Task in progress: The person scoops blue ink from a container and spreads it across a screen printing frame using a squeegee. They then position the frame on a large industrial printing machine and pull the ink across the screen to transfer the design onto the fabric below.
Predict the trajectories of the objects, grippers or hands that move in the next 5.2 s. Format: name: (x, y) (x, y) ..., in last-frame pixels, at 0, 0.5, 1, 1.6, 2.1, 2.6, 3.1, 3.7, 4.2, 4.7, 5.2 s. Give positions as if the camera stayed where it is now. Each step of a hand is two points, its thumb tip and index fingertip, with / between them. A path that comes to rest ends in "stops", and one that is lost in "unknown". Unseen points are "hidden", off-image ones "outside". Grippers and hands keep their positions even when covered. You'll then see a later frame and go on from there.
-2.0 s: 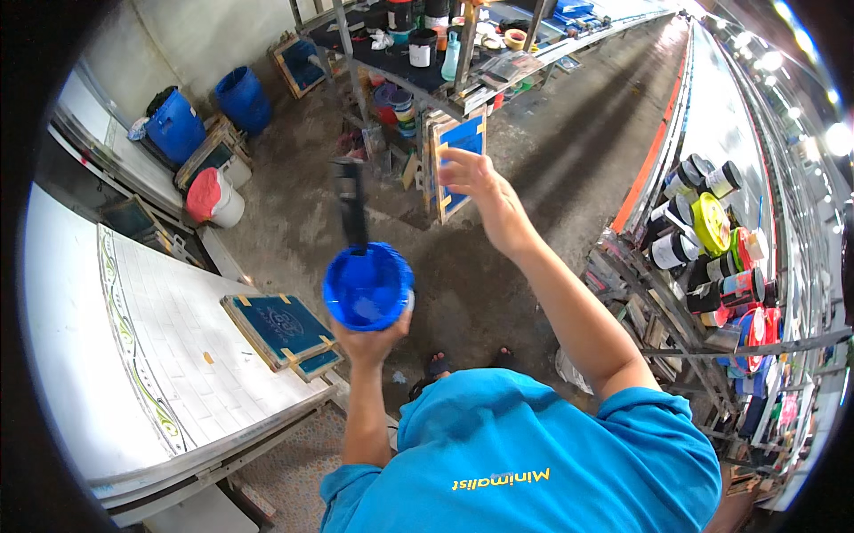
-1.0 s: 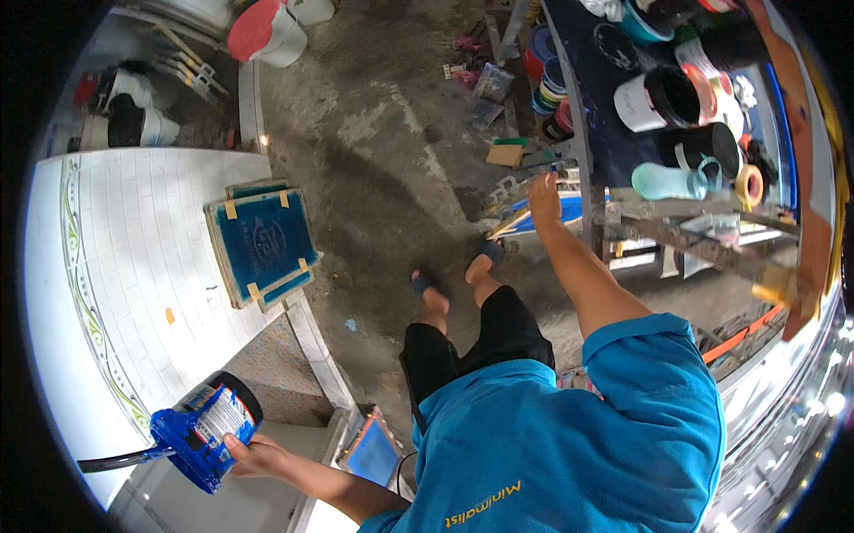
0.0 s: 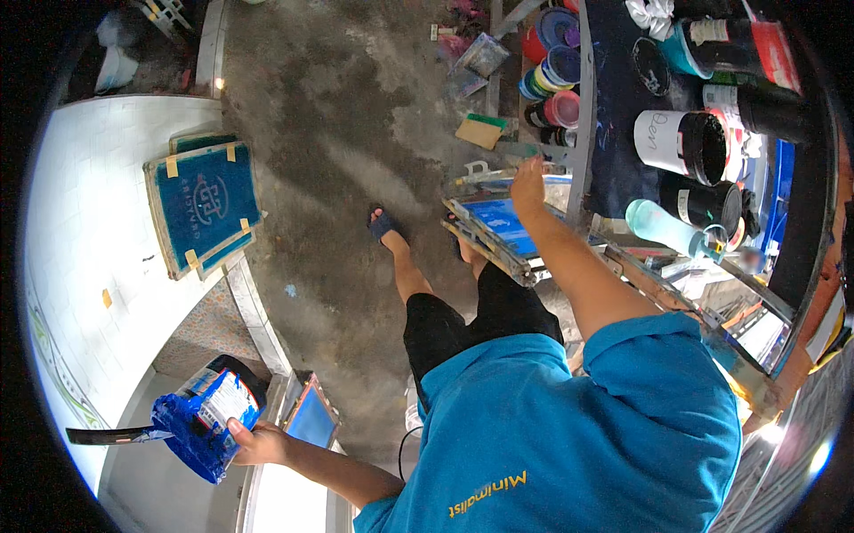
blue ink container: (211, 416) (199, 399) (198, 415) (205, 423) (173, 421) (123, 420) (89, 416) (51, 325) hidden (82, 350) (498, 524)
black-handled spatula: (127, 436) (106, 408) (117, 413) (128, 427) (104, 431) hidden hidden hidden hidden hidden outside
large blue screen frame with logo: (514, 179) (512, 197) (424, 168) (279, 183) (289, 203) (374, 263) (463, 262) (377, 172) (424, 197) (436, 317) (436, 317)
left hand: (223, 422)/(201, 420) (212, 406)/(188, 401) (215, 413)/(192, 413) (220, 418)/(202, 426) (184, 417)/(169, 422) (132, 424)/(116, 419) (104, 421)/(80, 416) unknown
right hand: (523, 178)/(527, 168) (513, 205)/(516, 202) (439, 183)/(441, 166) (417, 206)/(419, 163) (451, 255)/(435, 229) (509, 309)/(506, 286) (501, 282)/(498, 264) (483, 240)/(473, 218) (471, 226)/(475, 196) (417, 263)/(443, 249) (351, 396)/(350, 393)

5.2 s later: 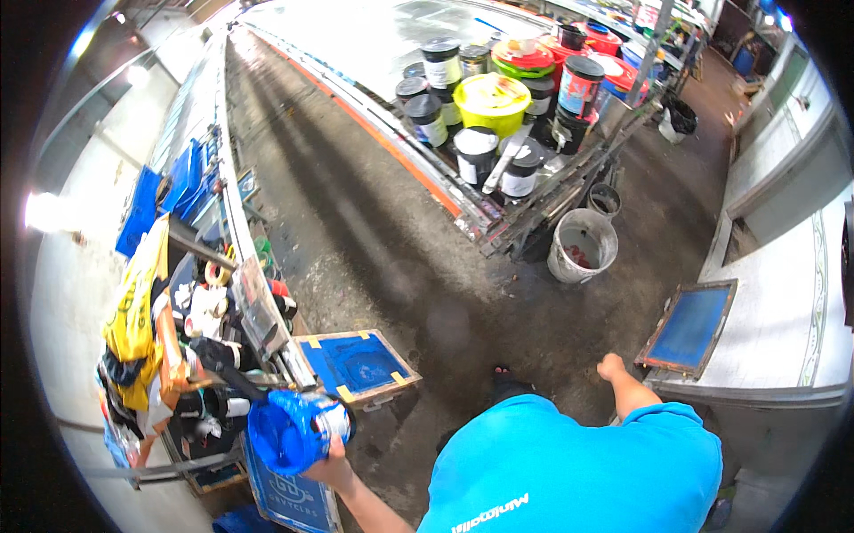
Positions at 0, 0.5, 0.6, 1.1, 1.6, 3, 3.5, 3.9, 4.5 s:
blue ink container: (299, 430) (407, 124) (434, 97) (476, 72) stops
black-handled spatula: (237, 378) (421, 51) (454, 34) (497, 31) (492, 29) stops
left hand: (330, 434)/(282, 424) (432, 148)/(401, 123) (455, 118)/(419, 92) (494, 94)/(463, 68) (487, 96)/(464, 69) (409, 338)/(400, 336) (571, 266)/(564, 269) (652, 225)/(644, 227) (651, 257)/(653, 266)
right hand: (599, 365)/(602, 364) (562, 368)/(565, 366) (573, 383)/(573, 383) (535, 403)/(537, 405) (530, 394)/(529, 397) (631, 392)/(627, 395) (670, 344)/(666, 345) (702, 351)/(699, 358) (633, 192)/(632, 201)

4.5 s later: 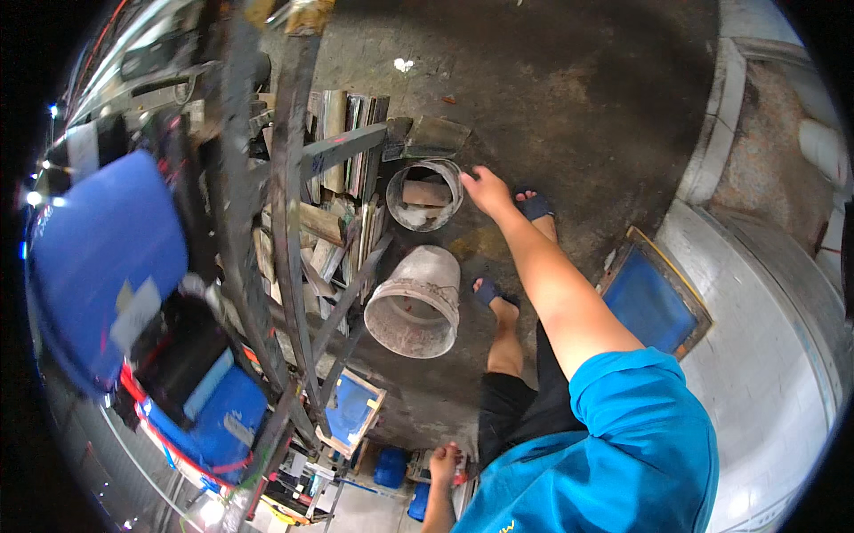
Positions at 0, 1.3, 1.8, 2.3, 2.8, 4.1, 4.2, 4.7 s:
wooden squeegee with green blade: (435, 137) (458, 404) (401, 514) (380, 509) (364, 502) (346, 478) stops
left hand: (454, 441)/(459, 446) (451, 457)/(455, 439) (427, 524)/(423, 518) (393, 517)/(391, 513) (433, 496)/(432, 490) (450, 483)/(454, 482) (449, 483)/(453, 481) (444, 480)/(448, 480)
right hand: (465, 177)/(480, 170) (494, 447)/(485, 420) (419, 514)/(421, 501) (386, 511)/(389, 503) (365, 503)/(364, 497) (351, 479)/(347, 473) stops

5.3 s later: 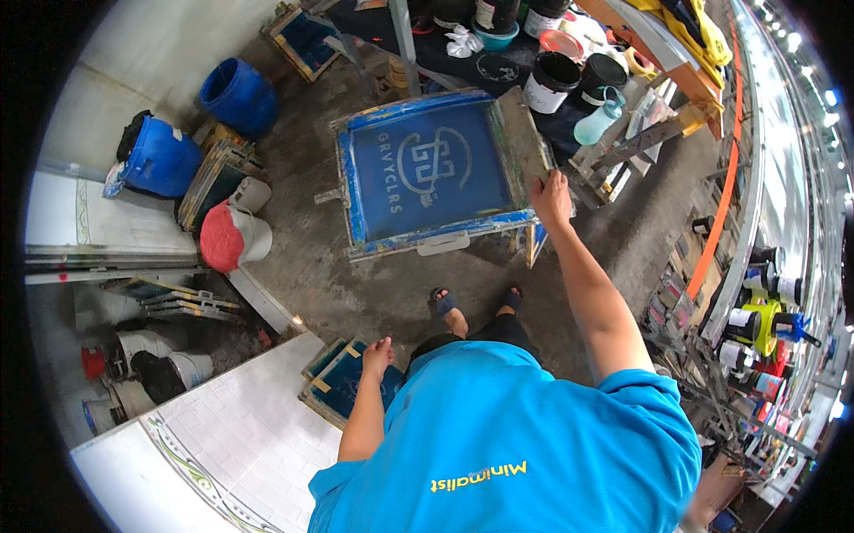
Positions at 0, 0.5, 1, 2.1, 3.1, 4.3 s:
black-handled spatula: (809, 337) (809, 337) (809, 337) (809, 337) (796, 348) (797, 369)
left hand: (387, 337)/(389, 344) (395, 325)/(398, 333) (435, 304)/(430, 311) (775, 330)/(783, 298) (777, 344)/(795, 320) (781, 344)/(795, 321)
right hand: (536, 180)/(551, 173) (551, 216)/(569, 201) (585, 350)/(584, 345) (612, 427)/(608, 426) (812, 363)/(817, 355) (796, 407)/(799, 403)

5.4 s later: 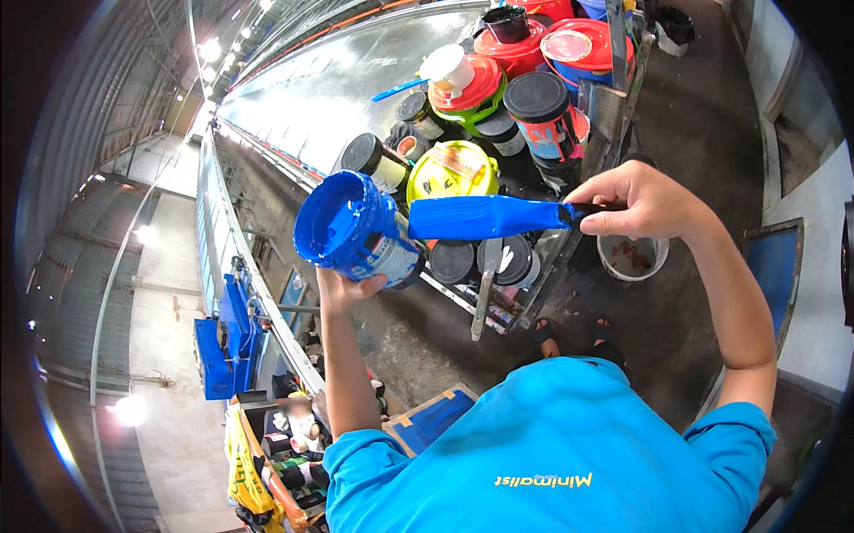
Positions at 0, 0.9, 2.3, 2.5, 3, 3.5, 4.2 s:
blue ink container: (358, 232) (380, 222) (385, 226) (369, 242) (359, 258) (361, 242) (373, 235)
black-handled spatula: (507, 216) (504, 204) (473, 180) (491, 135) (478, 169) (482, 173) (428, 196)
left hand: (383, 281)/(351, 219) (403, 265)/(377, 213) (420, 251)/(384, 219) (396, 270)/(372, 226) (377, 306)/(352, 238) (389, 272)/(365, 226) (400, 261)/(375, 220)
right hand: (587, 228)/(570, 210) (592, 216)/(574, 187) (534, 172)/(494, 162) (545, 167)/(512, 134) (537, 185)/(509, 156) (537, 195)/(514, 163) (490, 198)/(447, 182)

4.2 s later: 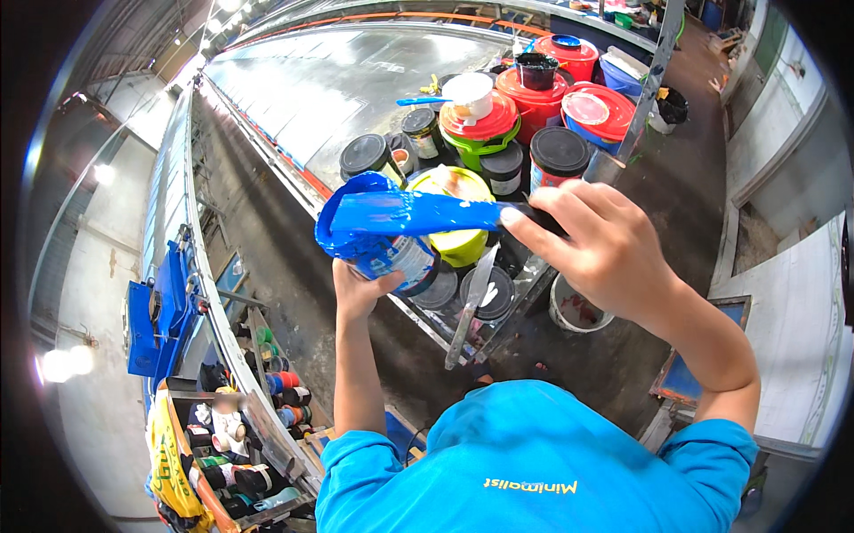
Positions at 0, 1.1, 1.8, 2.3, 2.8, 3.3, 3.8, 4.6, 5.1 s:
blue ink container: (378, 240) (362, 255) (392, 319) (341, 339) (340, 338) (352, 325) (342, 322) (351, 339) (351, 343)
black-handled spatula: (440, 213) (484, 236) (368, 324) (293, 338) (299, 351) (308, 344) (300, 327) (248, 361) (271, 349)
left hand: (400, 274)/(378, 224) (391, 297)/(358, 244) (424, 350)/(354, 315) (364, 358)/(311, 338) (360, 362)/(312, 332) (371, 350)/(329, 318) (364, 350)/(324, 315) (369, 366)/(327, 324) (370, 368)/(329, 326)
right hand: (546, 239)/(516, 214) (577, 255)/(579, 234) (463, 274)/(421, 268) (286, 319)/(287, 301) (308, 335)/(308, 328) (330, 342)/(331, 334) (326, 328)/(324, 322) (226, 306)/(243, 327) (252, 287)/(273, 314)

